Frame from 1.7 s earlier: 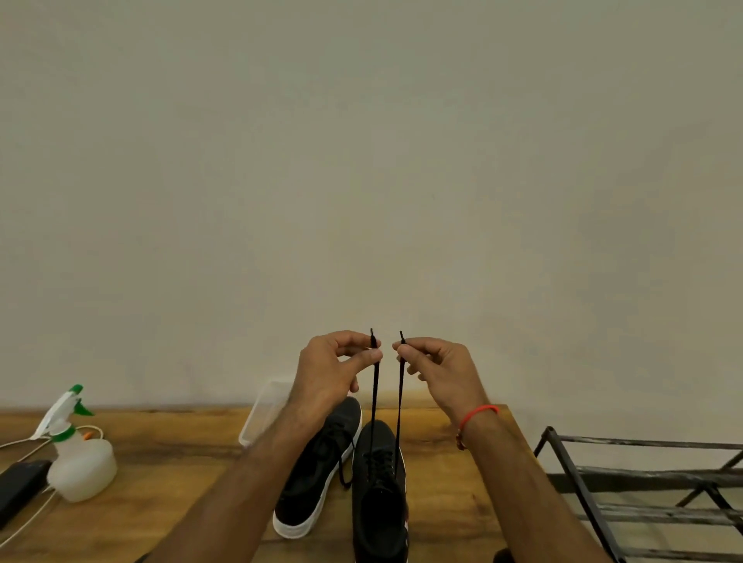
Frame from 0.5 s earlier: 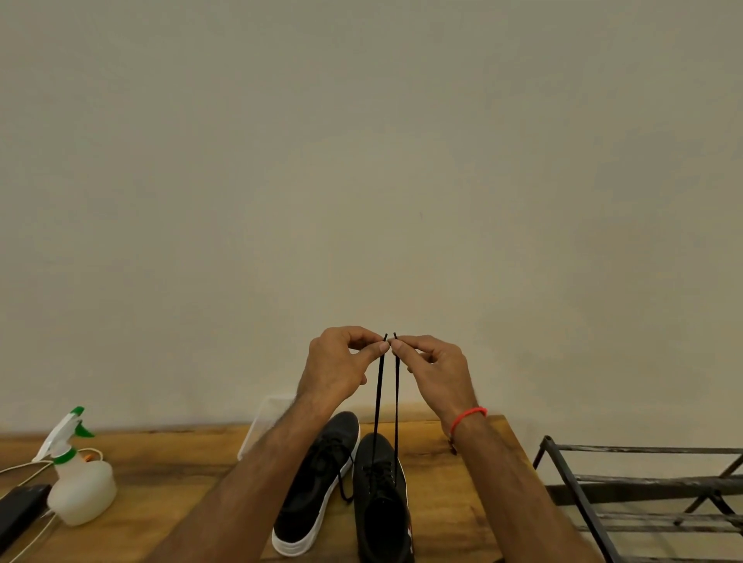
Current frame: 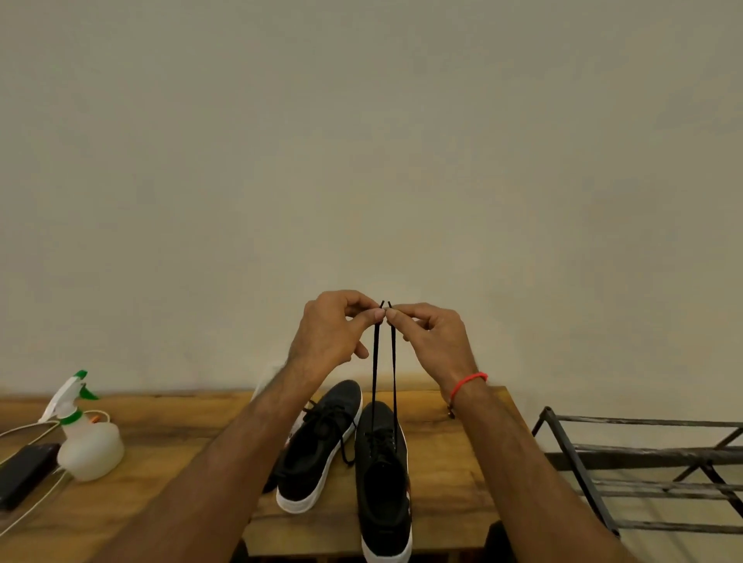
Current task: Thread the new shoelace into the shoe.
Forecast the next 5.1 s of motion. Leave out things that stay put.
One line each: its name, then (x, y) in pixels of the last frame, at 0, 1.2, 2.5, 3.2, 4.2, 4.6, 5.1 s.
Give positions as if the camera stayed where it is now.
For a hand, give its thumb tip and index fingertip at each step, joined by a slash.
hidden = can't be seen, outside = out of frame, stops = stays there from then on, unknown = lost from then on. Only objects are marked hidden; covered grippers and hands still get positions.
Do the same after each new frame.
black shoelace: (385, 362) (377, 442) (380, 426) (376, 430) (366, 428) stops
black sneaker with white sole: (383, 482) (379, 479) (378, 472) (366, 478) stops
left hand: (380, 306)/(377, 308) (353, 455)/(354, 471) (372, 428)/(382, 422) (371, 428)/(373, 414) (335, 403)/(335, 399) (350, 415)/(341, 426) (351, 414)/(359, 425)
right hand: (390, 308)/(384, 306) (398, 444)/(402, 455) (380, 419)/(371, 423) (374, 434)/(371, 432) (377, 431)/(374, 426) stops

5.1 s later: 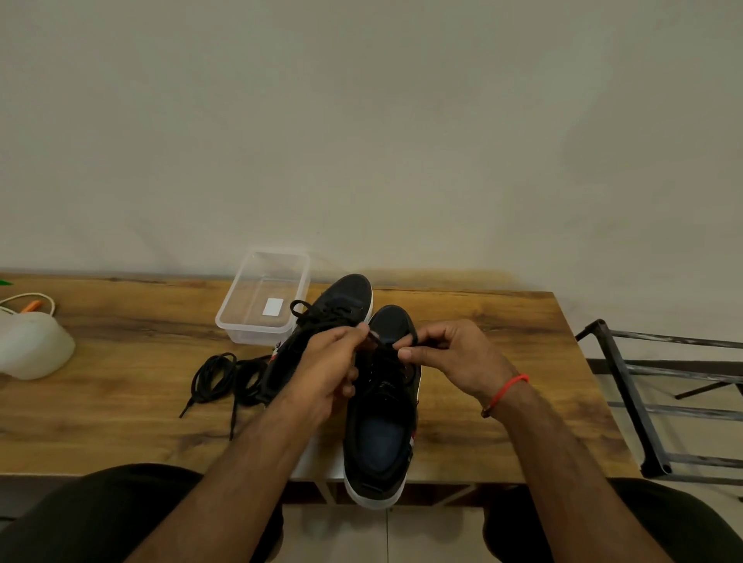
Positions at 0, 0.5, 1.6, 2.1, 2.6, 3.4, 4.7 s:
black shoelace: (385, 351) (391, 350) (392, 358) (392, 359) (393, 358) (390, 374) (396, 356)
left hand: (365, 327)/(375, 340) (364, 320)/(372, 322) (387, 353)/(364, 384) (385, 357)/(365, 386) (366, 349)/(362, 342) (336, 344)/(343, 326) (396, 335)/(407, 311)
right hand: (401, 356)/(396, 347) (410, 354)/(406, 348) (404, 369)/(397, 368) (404, 365)/(396, 369) (415, 346)/(406, 361) (438, 337)/(430, 345) (388, 340)/(397, 374)

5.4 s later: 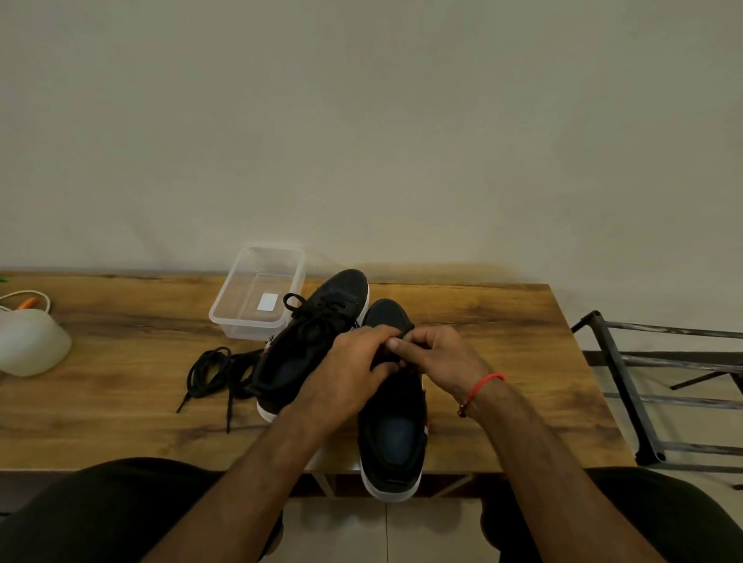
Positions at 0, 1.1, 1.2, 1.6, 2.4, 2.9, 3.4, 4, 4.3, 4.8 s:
black shoelace: (395, 352) (390, 353) (391, 353) (385, 356) (396, 367) (395, 366) (396, 367) (390, 360) (392, 361) (403, 363)
left hand: (401, 367)/(404, 334) (389, 344)/(392, 335) (388, 343)/(388, 348) (380, 339)/(384, 359) (365, 347)/(368, 352) (364, 341)/(364, 345) (361, 340)/(358, 345) (297, 266)/(325, 252) (350, 309)/(364, 304) (396, 347)/(400, 350)
right hand: (388, 339)/(392, 359) (393, 344)/(392, 343) (396, 343)/(394, 342) (383, 355)/(389, 350) (435, 378)/(439, 380) (432, 370)/(440, 369) (430, 372)/(436, 367) (421, 371)/(425, 377) (413, 359)/(415, 363) (405, 362)/(407, 366)

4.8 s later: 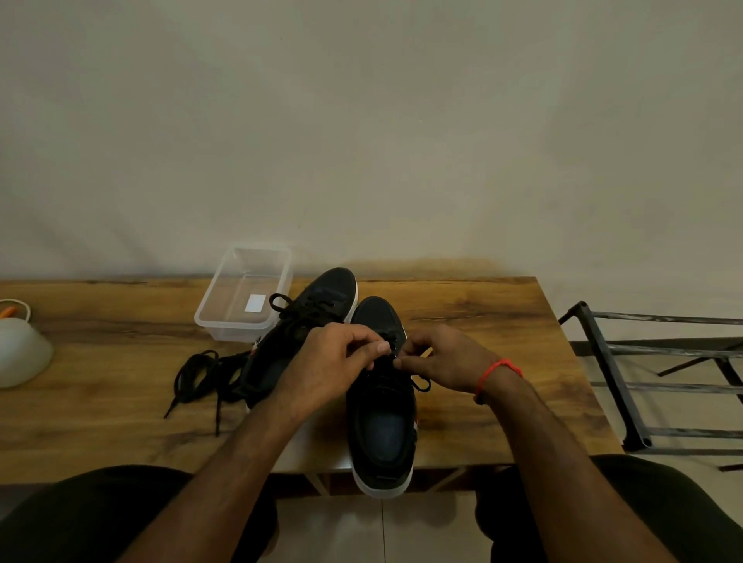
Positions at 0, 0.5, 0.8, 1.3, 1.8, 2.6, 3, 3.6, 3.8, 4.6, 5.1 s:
left hand: (384, 344)/(388, 346) (383, 362)/(378, 373) (386, 358)/(379, 363) (385, 345)/(386, 349) (391, 359)/(388, 358) (387, 364)/(383, 358) (388, 365)/(385, 364) (376, 375)/(374, 369) (372, 374)/(371, 371) (396, 387)/(401, 372) (406, 379)/(415, 364)
right hand: (394, 358)/(396, 363) (397, 354)/(397, 365) (392, 356)/(394, 363) (397, 356)/(397, 363) (395, 357)/(401, 368) (399, 365)/(394, 359) (397, 365)/(396, 364) (433, 327)/(435, 332) (439, 322)/(442, 327) (380, 343)/(391, 346) (403, 329)/(407, 314)

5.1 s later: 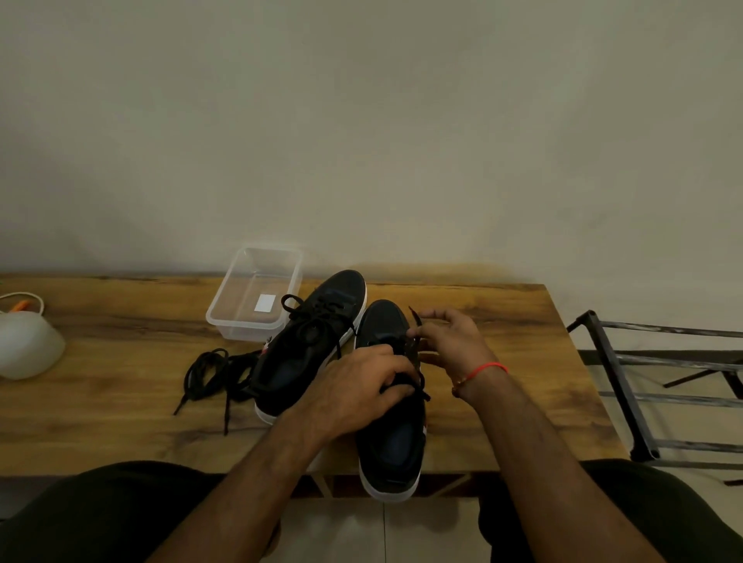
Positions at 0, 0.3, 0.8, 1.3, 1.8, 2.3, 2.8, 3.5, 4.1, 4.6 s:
black shoelace: (410, 354) (408, 359) (407, 367) (401, 370) (402, 371) (402, 372) (401, 373) (399, 375) (396, 370) (393, 374)
left hand: (415, 384)/(424, 369) (371, 382)/(386, 380) (394, 382)/(393, 376) (390, 370)/(390, 369) (393, 369)/(392, 367) (392, 375)/(394, 373) (395, 371)/(396, 371) (392, 376)/(392, 372) (374, 373)/(374, 371) (343, 395)/(345, 391)
right hand: (412, 334)/(416, 318) (444, 306)/(444, 302) (432, 323)/(428, 320) (412, 364)/(406, 362) (410, 368)/(401, 366) (408, 367)/(406, 349) (406, 369)/(403, 351) (405, 368)/(400, 352) (418, 374)/(407, 356) (416, 368)/(412, 363)

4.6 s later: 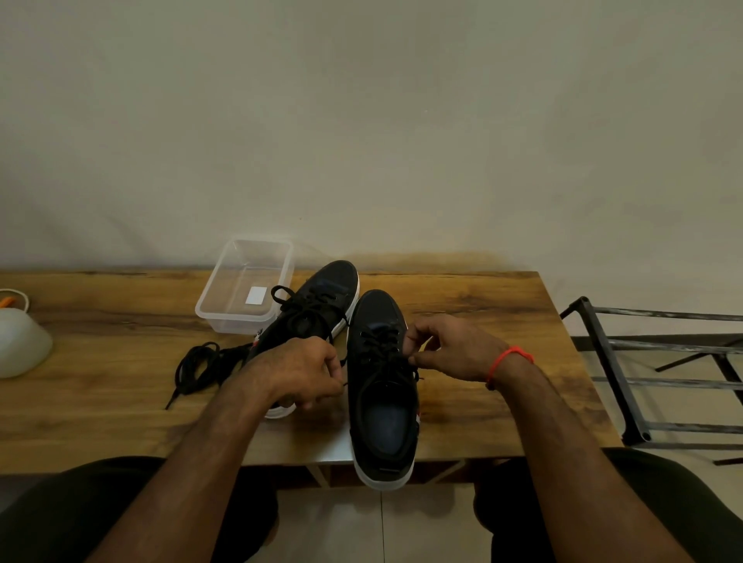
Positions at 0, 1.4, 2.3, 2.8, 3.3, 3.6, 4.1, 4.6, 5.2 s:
left hand: (337, 386)/(339, 382) (375, 346)/(376, 347) (379, 361)/(369, 368) (369, 355)/(375, 355) (379, 370)/(388, 357) (378, 361)/(376, 357) (376, 360)/(382, 355) (365, 323)/(375, 321) (365, 355)/(376, 355)

